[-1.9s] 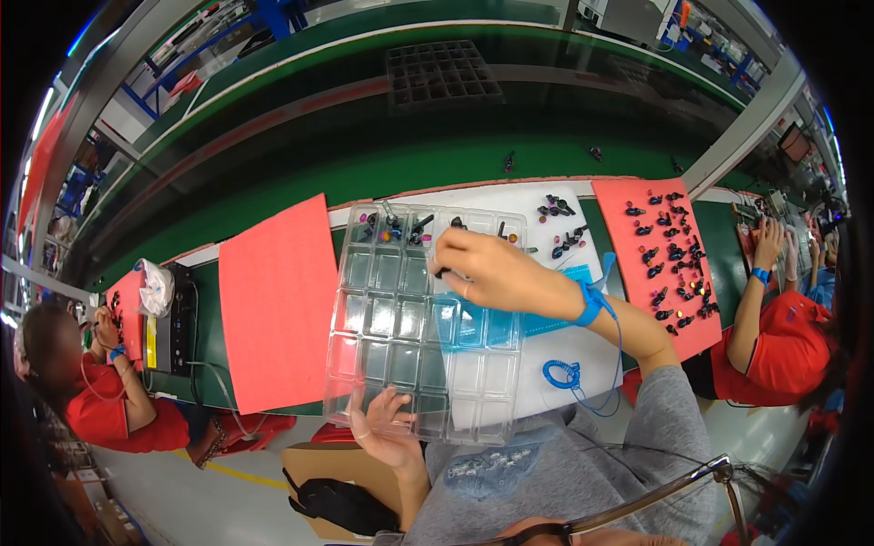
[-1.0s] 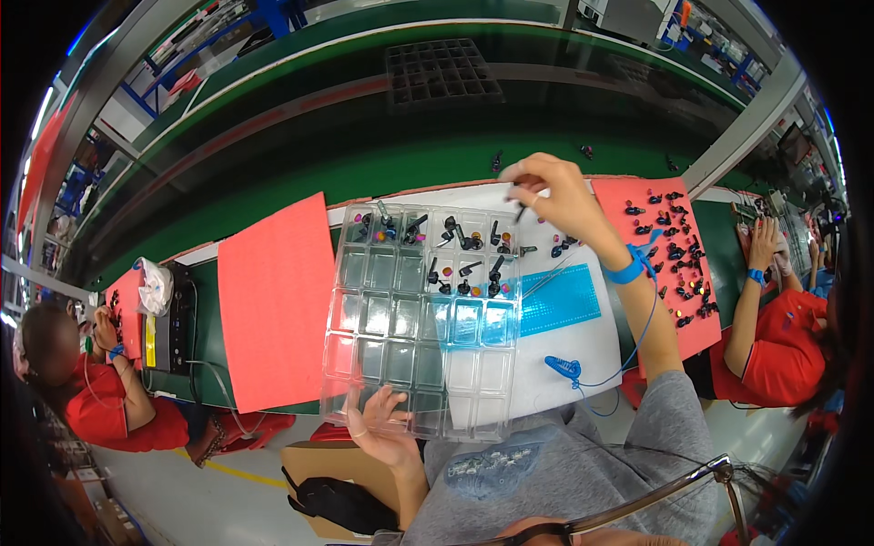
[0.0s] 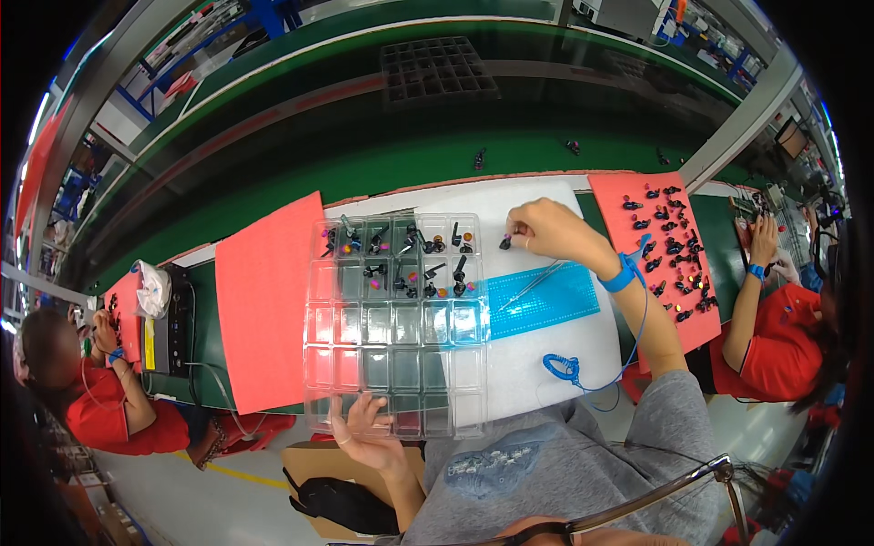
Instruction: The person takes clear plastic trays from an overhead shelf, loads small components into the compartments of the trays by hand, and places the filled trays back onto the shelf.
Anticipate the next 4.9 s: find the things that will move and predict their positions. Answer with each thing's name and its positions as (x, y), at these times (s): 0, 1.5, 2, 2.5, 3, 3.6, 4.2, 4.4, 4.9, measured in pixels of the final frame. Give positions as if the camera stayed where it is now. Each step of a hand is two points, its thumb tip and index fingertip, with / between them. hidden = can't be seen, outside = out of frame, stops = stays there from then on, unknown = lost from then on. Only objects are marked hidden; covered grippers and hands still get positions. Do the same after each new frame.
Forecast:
clear plastic compartment tray: (396, 325) (438, 315) (463, 314) (416, 319) (438, 317) (450, 312) (425, 318) stops
black earbud: (400, 281) hidden hidden (428, 273) (455, 269) (467, 266) (437, 271) stops
black earbud: (374, 272) hidden hidden (402, 263) (434, 261) (446, 257) (414, 262) stops
black earbud: (507, 242) (407, 265) (393, 267) (380, 269) (408, 262) (418, 258) (390, 266) stops
black earbud: hidden hidden (402, 257) (351, 267) (369, 261) (380, 257) (351, 264) stops
black earbud: (572, 228) (572, 228) (572, 228) (567, 233) (477, 229) (374, 309) (349, 320) stops
black earbud: (554, 249) (554, 249) (554, 249) (554, 249) (554, 249) (554, 249) (554, 249) (554, 249) (558, 207)
left hand: (328, 422)/(333, 393) (360, 405)/(363, 381) (379, 401)/(381, 378) (344, 411)/(348, 383) (363, 410)/(364, 382) (369, 406)/(371, 382) (352, 413)/(354, 383) stops
right hand: (521, 242)/(516, 232) (420, 241)/(406, 232) (430, 235)/(408, 232) (582, 228)/(572, 223) (499, 230)/(482, 221) (475, 246)/(466, 225) (553, 219)/(545, 210) (552, 217)/(546, 206) (565, 216)/(557, 204)

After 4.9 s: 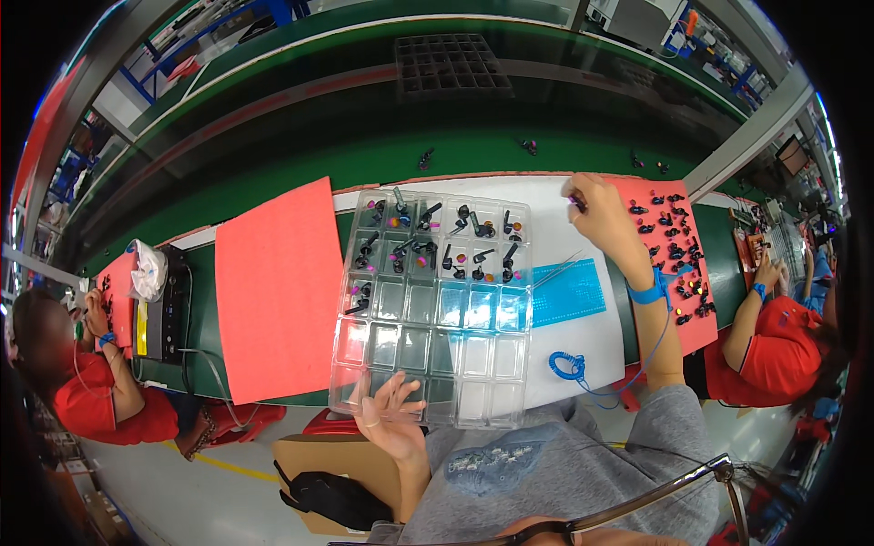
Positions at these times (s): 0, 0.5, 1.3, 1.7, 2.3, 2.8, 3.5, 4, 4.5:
clear plastic compartment tray: (433, 306) (439, 305) (391, 309) (423, 299) (421, 302) (440, 290) (438, 284) (427, 287) (429, 286)
black earbud: (448, 259) hidden hidden (433, 252) (430, 251) (446, 242) (436, 239) (423, 244) (426, 244)
black earbud: (426, 250) hidden hidden (410, 244) (408, 244) (422, 234) (407, 231) (396, 237) (400, 235)
black earbud: (400, 253) (381, 256) (351, 263) (385, 250) (383, 251) (399, 241) (387, 238) (374, 244) (378, 243)
black earbud: (367, 247) (375, 246) (320, 262) (354, 246) (351, 247) (366, 238) (356, 238) (345, 245) (347, 243)
black earbud: (358, 306) (366, 304) (318, 318) (348, 302) (347, 305) (363, 297) (356, 299) (346, 305) (347, 304)
black earbud: (579, 202) (390, 302) (348, 306) (381, 294) (379, 295) (395, 286) (386, 290) (374, 296) (378, 294)
black earbud: (425, 158) (425, 158) (376, 238) (409, 297) (406, 297) (421, 290) (409, 289) (400, 294) (402, 293)
black earbud: (529, 145) (529, 145) (529, 145) (529, 145) (492, 160) (466, 284) (451, 290) (440, 295) (444, 294)
left hand: (358, 402)/(360, 373) (367, 401)/(365, 376) (335, 408)/(335, 381) (358, 396)/(355, 369) (361, 399)/(358, 369) (379, 394)/(375, 364) (373, 396)/(367, 368) (365, 403)/(359, 373) (367, 402)/(361, 370)
right hand: (575, 214)/(567, 202) (397, 310)/(390, 292) (390, 240)/(379, 227) (447, 211)/(434, 192) (490, 169)/(490, 159) (468, 310)/(464, 297) unknown

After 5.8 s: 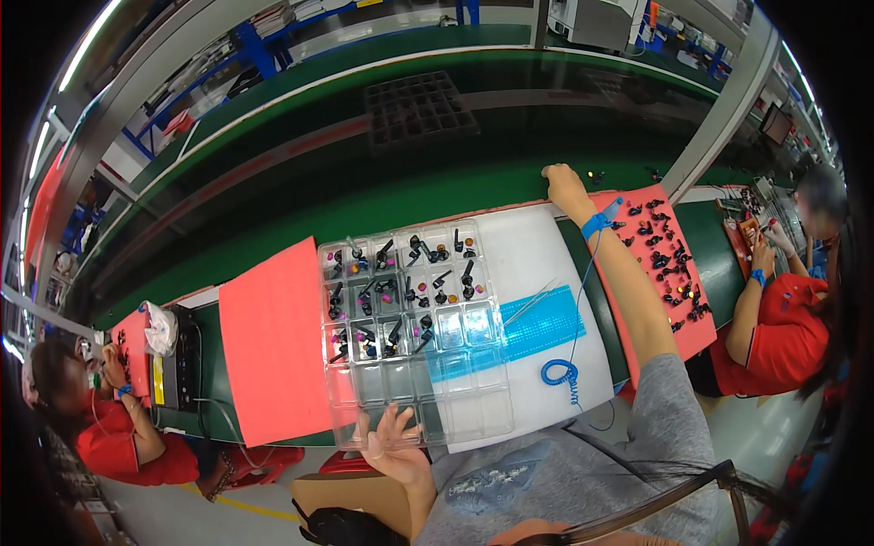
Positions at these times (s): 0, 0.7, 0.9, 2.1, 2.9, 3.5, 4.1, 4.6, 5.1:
clear plastic compartment tray: (408, 334) (414, 336) (408, 336) (414, 334) (394, 275) (413, 329) (430, 318) stops
black earbud: (410, 291) (413, 291) (406, 292) (409, 291) (405, 291) (402, 291) (426, 272) (423, 268) (418, 266)
black earbud: (385, 287) (388, 286) (382, 288) (383, 287) (380, 287) (376, 287) (403, 266) (400, 264) (396, 263)
black earbud: (365, 293) (368, 294) (363, 296) (365, 295) (360, 295) (356, 294) (380, 273) (378, 272) (374, 271)
black earbud: (336, 298) (338, 297) (334, 299) (335, 299) (320, 305) (327, 300) (351, 278) stops
black earbud: (339, 354) (341, 352) (337, 355) (341, 355) (336, 356) (332, 357) (353, 333) stops
black earbud: (367, 340) (370, 339) (366, 341) (368, 340) (364, 342) (360, 343) (381, 320) stops
black earbud: (393, 337) (395, 337) (391, 338) (395, 337) (389, 338) (385, 340) (407, 318) (406, 315) (401, 313)
black earbud: (425, 339) (427, 340) (423, 339) (425, 339) (420, 340) (416, 341) (439, 320) (438, 316) (433, 313)
black earbud: (546, 173) (450, 330) (447, 331) (449, 329) (445, 329) (441, 329) (465, 311) (462, 306) (458, 303)
black earbud: (595, 176) (595, 176) (595, 176) (478, 308) (480, 311) (481, 314) (502, 299) (498, 295) (495, 293)
black earbud: (612, 224) (612, 224) (612, 224) (612, 224) (612, 224) (604, 216) (597, 210) (508, 348) (505, 343)
left hand: (367, 436)/(358, 412) (366, 435)/(358, 412) (366, 437)/(356, 414) (370, 438)/(361, 414) (369, 443)/(357, 421) (365, 441)/(357, 415) (381, 421)/(371, 398) stops
right hand: (556, 184)/(545, 174) (454, 348)/(445, 324) (511, 205)/(509, 183) (482, 321)/(469, 312) (676, 170)/(536, 184) (598, 197)/(592, 185) (608, 218)/(597, 210) (518, 348)/(502, 346) (567, 276)/(556, 258)

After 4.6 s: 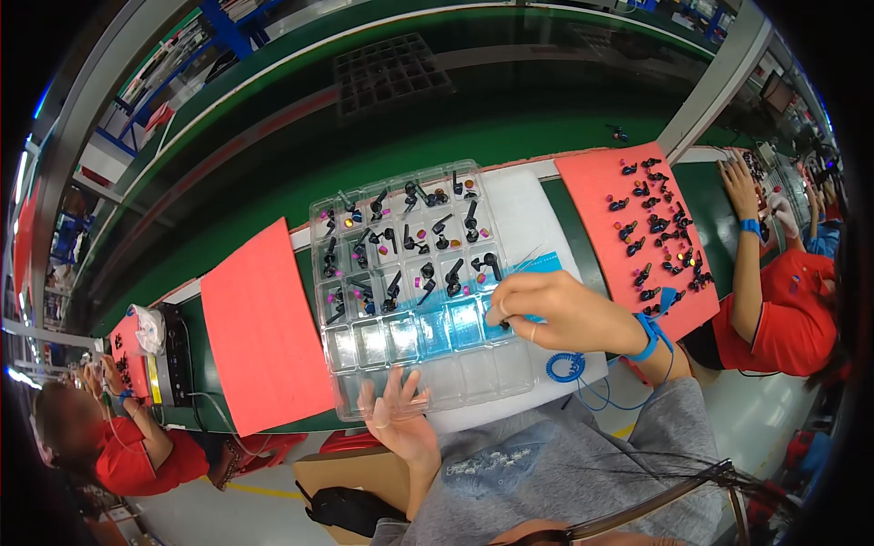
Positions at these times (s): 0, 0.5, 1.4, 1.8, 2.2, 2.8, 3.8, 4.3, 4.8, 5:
clear plastic compartment tray: (419, 287) (416, 285) (408, 285) (407, 289) (406, 289) (412, 288) (412, 291) (412, 296) (401, 290) (401, 288)
black earbud: (408, 239) (404, 237) (399, 236) (399, 240) (397, 239) (409, 236) (403, 239) (409, 241) (395, 241) (388, 245)
black earbud: (384, 236) (380, 235) (369, 233) (371, 237) (369, 237) (384, 231) (378, 236) (384, 237) (369, 241) (361, 245)
black earbud: (361, 246) (356, 245) (343, 242) (344, 248) (342, 248) (354, 242) (350, 245) (356, 247) (345, 251) (339, 253)
black earbud: (329, 254) (326, 253) (317, 250) (316, 257) (316, 258) (322, 249) (320, 254) (323, 254) (316, 261) (311, 263)
black earbud: (337, 313) (333, 311) (325, 315) (325, 319) (325, 321) (331, 313) (328, 316) (333, 317) (328, 321) (321, 324)
black earbud: (366, 296) (362, 295) (352, 299) (353, 302) (354, 303) (362, 296) (359, 299) (365, 299) (355, 302) (350, 306)
black earbud: (393, 289) (388, 288) (381, 293) (380, 296) (381, 297) (393, 291) (387, 293) (394, 294) (382, 296) (375, 298)
black earbud: (427, 289) (423, 286) (417, 294) (417, 298) (418, 295) (430, 293) (423, 292) (430, 295) (417, 292) (410, 294)
black earbud: (453, 277) (449, 274) (445, 280) (444, 284) (444, 281) (458, 281) (450, 281) (457, 278) (442, 279) (435, 281)
black earbud: (651, 162) (651, 162) (651, 162) (648, 153) (646, 147) (437, 344) (461, 329) (459, 325) stops
black earbud: (628, 169) (628, 169) (628, 169) (628, 169) (628, 169) (628, 169) (615, 169) (434, 349) (422, 326) (416, 330)
left hand: (376, 403)/(363, 379) (373, 402)/(362, 376) (362, 412)/(355, 379) (364, 414)/(355, 382) (368, 413)/(356, 384) (375, 412)/(357, 382) (374, 411)/(356, 381) (382, 412)/(348, 381) (381, 410)/(350, 380) (374, 412)/(342, 383)
right hand: (515, 322)/(497, 320) (565, 241)/(552, 222) (617, 209)/(605, 198) (630, 164)/(627, 151) (643, 159)/(641, 151) (480, 334)/(466, 324) (625, 168)/(617, 161) (457, 351)/(434, 336) (485, 439)/(462, 428) (410, 543)/(392, 538)

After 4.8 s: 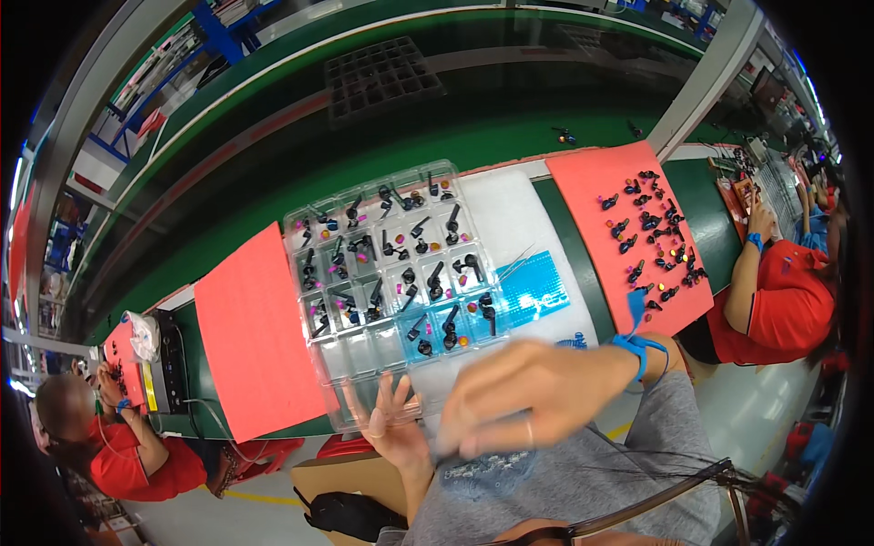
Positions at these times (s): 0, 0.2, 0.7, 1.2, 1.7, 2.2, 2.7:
clear plastic compartment tray: (393, 293) (393, 291) (402, 295) (399, 295) (392, 296) (391, 296) (376, 201)
metal tweezers: (512, 265) (512, 265) (512, 265) (512, 265) (512, 265) (528, 282) (577, 294)
black earbud: (471, 263) (464, 266) (470, 264) (460, 259) (451, 258) (466, 270) hidden
black earbud: (489, 317) (482, 319) (491, 315) (481, 309) (474, 303) (486, 327) (462, 207)
black earbud: (449, 325) (444, 326) (452, 323) (445, 318) (440, 314) (445, 333) (432, 219)
black earbud: (415, 329) (408, 333) (416, 330) (410, 327) (408, 326) (407, 338) (388, 223)
left hand: (376, 413)/(345, 384) (368, 416)/(337, 386) (376, 413)/(347, 386) (376, 412)/(344, 388) (382, 410)/(345, 388) (365, 428)/(332, 394) (337, 308)/(330, 283)
right hand: (476, 444)/(453, 433) outside/(386, 542) (410, 503)/(416, 483) (458, 465)/(450, 417) (561, 236)/(546, 222) (554, 264)/(552, 262) (571, 260)/(567, 255)

